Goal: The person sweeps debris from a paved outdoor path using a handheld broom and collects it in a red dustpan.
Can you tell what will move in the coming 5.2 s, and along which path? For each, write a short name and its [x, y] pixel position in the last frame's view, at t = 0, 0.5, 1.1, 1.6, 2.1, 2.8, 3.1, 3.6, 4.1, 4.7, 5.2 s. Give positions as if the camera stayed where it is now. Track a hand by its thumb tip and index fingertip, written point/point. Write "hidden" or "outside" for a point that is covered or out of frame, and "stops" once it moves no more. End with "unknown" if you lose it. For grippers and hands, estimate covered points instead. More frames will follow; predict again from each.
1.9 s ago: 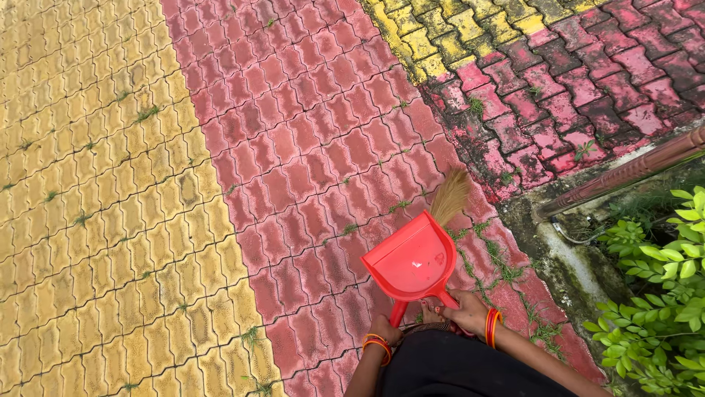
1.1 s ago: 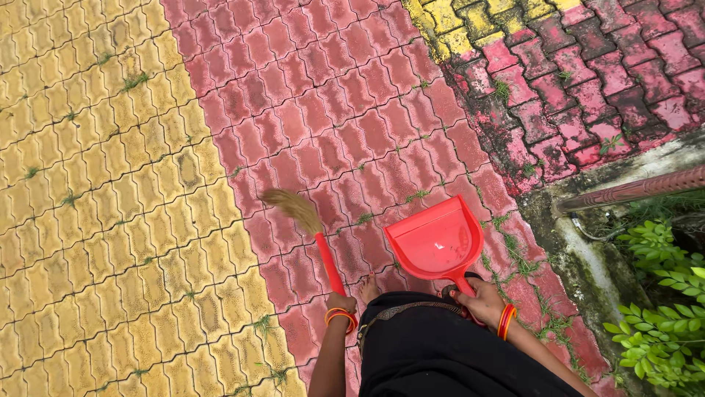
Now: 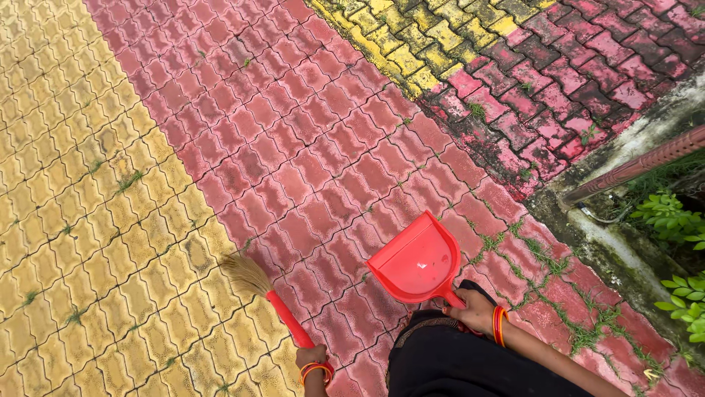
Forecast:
grass broom with red handle: [272, 297] [420, 204] [301, 244] [441, 157] [349, 200] [351, 165] [367, 129] [216, 223] [331, 147] [307, 130] [428, 85]
red plastic dustpan: [418, 261] [402, 255] [416, 209] [431, 188] [416, 180] [384, 161] [353, 166] [348, 169] [340, 158] [381, 110] [412, 105]
left hand: [325, 344]/[322, 352] [399, 324]/[391, 320] [349, 288]/[346, 293] [434, 258]/[423, 255] [365, 291]/[358, 295] [362, 231]/[354, 228] [342, 238]/[336, 239] [267, 249]/[268, 257] [338, 233]/[332, 232] [320, 188]/[315, 193] [378, 169]/[368, 163]
right hand: [445, 309]/[445, 304] [431, 298]/[431, 294] [447, 245]/[446, 233] [462, 220]/[458, 217] [448, 210]/[449, 211] [404, 194]/[407, 195] [378, 195]/[382, 193] [367, 200]/[373, 201] [356, 189]/[363, 187] [391, 147]/[394, 148] [413, 140]/[414, 144]

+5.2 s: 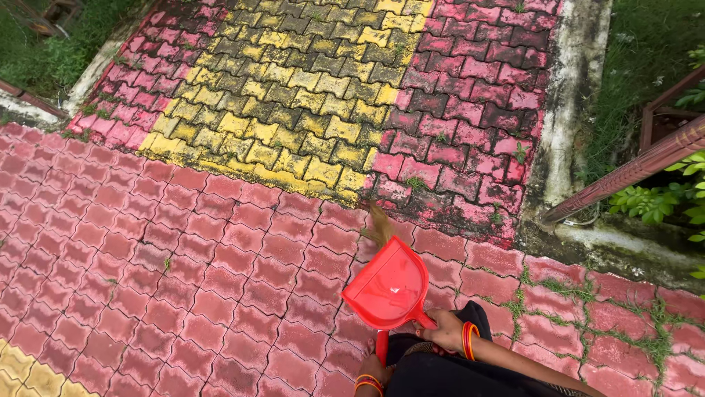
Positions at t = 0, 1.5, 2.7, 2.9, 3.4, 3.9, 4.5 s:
grass broom with red handle: [381, 235] [342, 196] [372, 142] [339, 119] [442, 100] [351, 74] [505, 65]
red plastic dustpan: [390, 287] [385, 247] [450, 169] [459, 143] [426, 114] [432, 91] [474, 64]
left hand: [396, 367]/[379, 358] [315, 284]/[308, 284] [344, 211]/[336, 213] [352, 174]/[347, 179] [370, 166]/[368, 165] [344, 132]/[337, 136] [429, 129]/[422, 127]
right hand: [419, 333]/[421, 330] [384, 293]/[392, 293] [448, 205]/[453, 205] [449, 177]/[454, 181] [418, 142]/[421, 148] [429, 118]/[431, 124] [474, 90]/[474, 97]

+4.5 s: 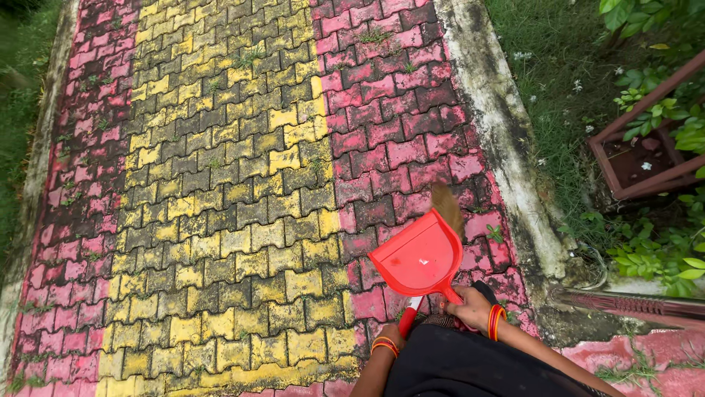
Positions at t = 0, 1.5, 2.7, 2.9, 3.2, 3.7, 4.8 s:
grass broom with red handle: [447, 215] [332, 183] [319, 130] [262, 145] [280, 131] [373, 80] [322, 55]
red plastic dustpan: [420, 258] [367, 186] [337, 119] [344, 107] [350, 97] [325, 81] [286, 70]
left hand: [408, 340]/[398, 332] [306, 264]/[301, 265] [300, 217]/[296, 219] [286, 198]/[281, 205] [307, 167]/[305, 171] [309, 155]/[307, 153] [289, 133]/[286, 135]
right hand: [439, 304]/[441, 300] [379, 222]/[385, 223] [354, 145]/[361, 143] [362, 132]/[366, 135] [366, 121]/[370, 123] [337, 103]/[344, 105] [291, 90]/[302, 93]

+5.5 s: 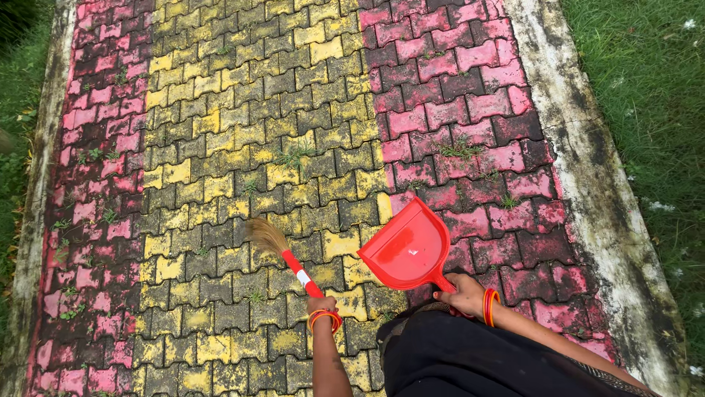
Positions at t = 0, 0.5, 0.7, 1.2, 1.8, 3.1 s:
grass broom with red handle: [289, 257] [458, 197] [414, 148] [251, 146] [394, 117] [366, 2]
red plastic dustpan: [409, 248] [408, 212] [396, 188] [371, 168] [350, 142] [348, 34]
left hand: [332, 300]/[330, 304] [396, 284]/[389, 276] [346, 264]/[342, 259] [286, 195]/[280, 198] [324, 207]/[323, 201] [356, 63]/[361, 83]
right hand: [435, 295]/[437, 285] [428, 254]/[431, 245] [412, 231]/[415, 224] [375, 206]/[383, 210] [358, 175]/[370, 174] [365, 64]/[363, 69]

